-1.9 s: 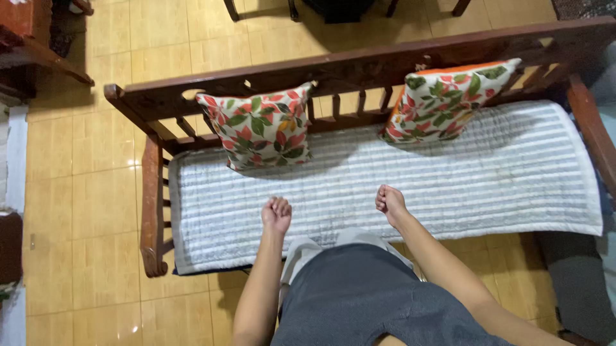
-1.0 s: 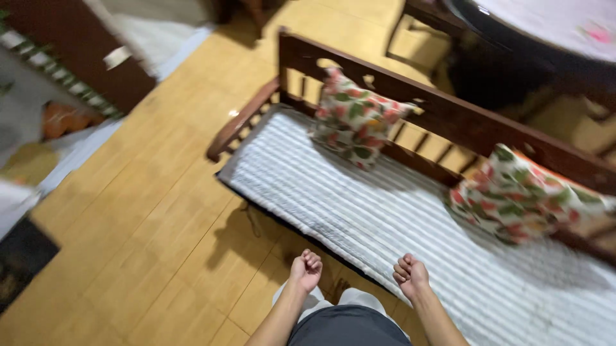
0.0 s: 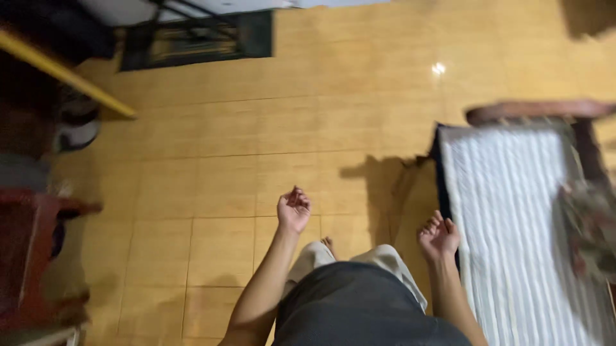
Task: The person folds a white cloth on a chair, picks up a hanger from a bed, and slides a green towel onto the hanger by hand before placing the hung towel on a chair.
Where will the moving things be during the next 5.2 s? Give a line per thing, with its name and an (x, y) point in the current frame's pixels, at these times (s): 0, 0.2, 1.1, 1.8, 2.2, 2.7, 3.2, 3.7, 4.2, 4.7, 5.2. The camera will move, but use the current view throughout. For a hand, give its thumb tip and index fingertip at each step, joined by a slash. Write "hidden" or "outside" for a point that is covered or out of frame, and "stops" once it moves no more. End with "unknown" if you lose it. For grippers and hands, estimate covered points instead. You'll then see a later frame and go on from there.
left hand: (291, 193)/(295, 188) (276, 196)/(283, 188) (317, 86)/(313, 79) outside outside outside outside outside outside outside outside
right hand: (445, 217)/(438, 214) (417, 187)/(406, 183) (409, 76)/(413, 71) (468, 35)/(471, 36) (526, 35)/(532, 31) outside outside outside outside outside outside

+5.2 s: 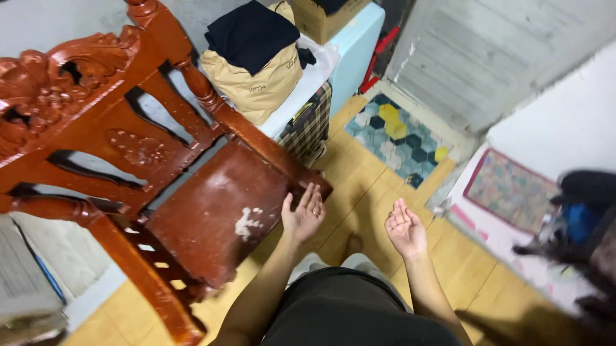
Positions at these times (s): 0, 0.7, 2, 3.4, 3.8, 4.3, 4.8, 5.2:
tan paper bag with folded dark clothes: (253, 60) (253, 60) (258, 73) (270, 74) (276, 122) (259, 120) (262, 126) (258, 126)
small black sock: (307, 57) (307, 57) (307, 57) (307, 57) (307, 57) (307, 57) (307, 57) (291, 60)
left hand: (290, 192)/(312, 184) (259, 126)/(267, 118) (209, 70)/(214, 85) (217, 99)/(219, 96) (222, 150)/(228, 148) (234, 61)/(210, 60) (256, 68)/(231, 67) (253, 68)/(227, 67)
right hand: (408, 209)/(402, 199) (391, 88)/(383, 85) (283, 11)/(284, 15) outside (287, 38)/(286, 41) (282, 52)/(282, 54) (286, 49)/(287, 53) (297, 60)/(294, 55)

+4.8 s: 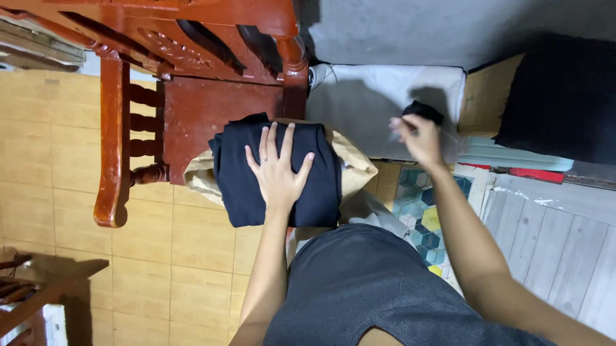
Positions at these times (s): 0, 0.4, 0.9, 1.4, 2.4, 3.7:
small black sock: (423, 112) (409, 111) (596, 88) hidden hidden hidden
right hand: (396, 128)/(394, 127) (407, 127)/(414, 116) (589, 93)/(593, 88) (546, 109)/(534, 112) (429, 130)/(428, 130) (407, 98)/(414, 101)

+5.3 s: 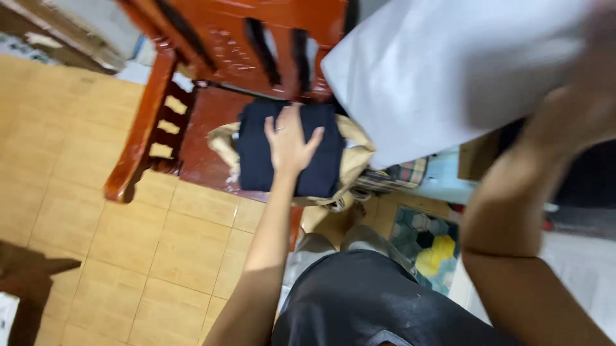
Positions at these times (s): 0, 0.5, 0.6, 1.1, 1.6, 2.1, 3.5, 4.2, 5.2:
tan paper bag with folded dark clothes: (291, 152) (290, 159) (304, 175) (300, 166) (294, 163) (331, 163) (404, 108) (297, 117) (297, 117)
folded white cloth: hidden hidden hidden (205, 139) (224, 160) stops
left hand: (321, 129)/(295, 104) (314, 131)/(296, 106) (307, 135)/(296, 111) (315, 153)/(306, 126) (305, 156)/(286, 124) (275, 149)/(256, 148) (337, 106)/(336, 98) (317, 121)/(322, 121) (225, 271)/(222, 277)

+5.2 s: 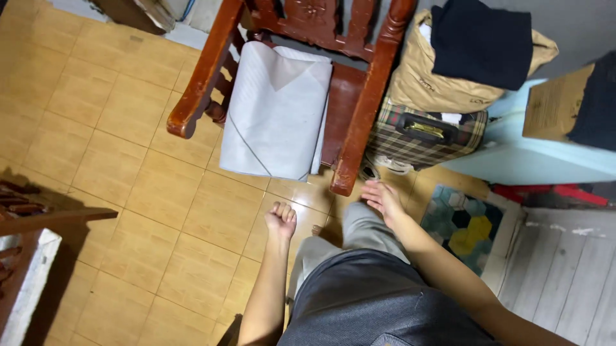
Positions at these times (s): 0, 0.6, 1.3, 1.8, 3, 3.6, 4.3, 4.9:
folded white cloth: (276, 113) (276, 113) (280, 114) (275, 117) (185, 170) (170, 132) (160, 127) (242, 203)
left hand: (278, 207)/(276, 212) (263, 202)/(259, 201) (237, 187)/(233, 186) (223, 164)/(229, 160) (99, 183)/(103, 169) (72, 105)/(82, 99) (40, 77)/(52, 78) (98, 128)/(105, 125)
right hand: (378, 183)/(368, 183) (312, 147)/(306, 150) (289, 123)/(310, 130) (278, 128)/(293, 134) (148, 169)/(159, 176) (133, 113)/(133, 124) (112, 110)/(116, 112) (103, 128)/(114, 131)

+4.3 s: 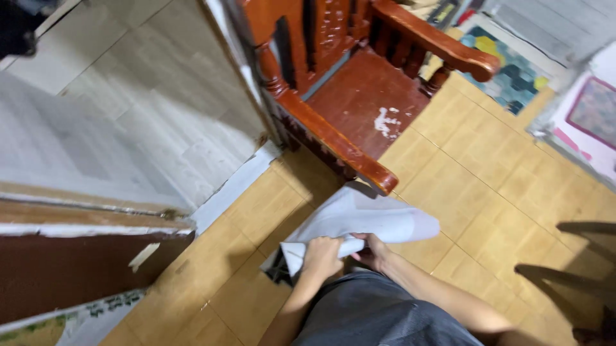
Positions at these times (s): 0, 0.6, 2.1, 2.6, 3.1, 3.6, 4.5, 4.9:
folded white cloth: (351, 226) (499, 140) (352, 113) stops
left hand: (338, 257)/(340, 247) (464, 173)/(456, 171) (531, 29)/(507, 39) outside outside outside outside outside
right hand: (357, 233)/(354, 235) (480, 156)/(482, 150) outside/(614, 30) outside outside outside outside outside

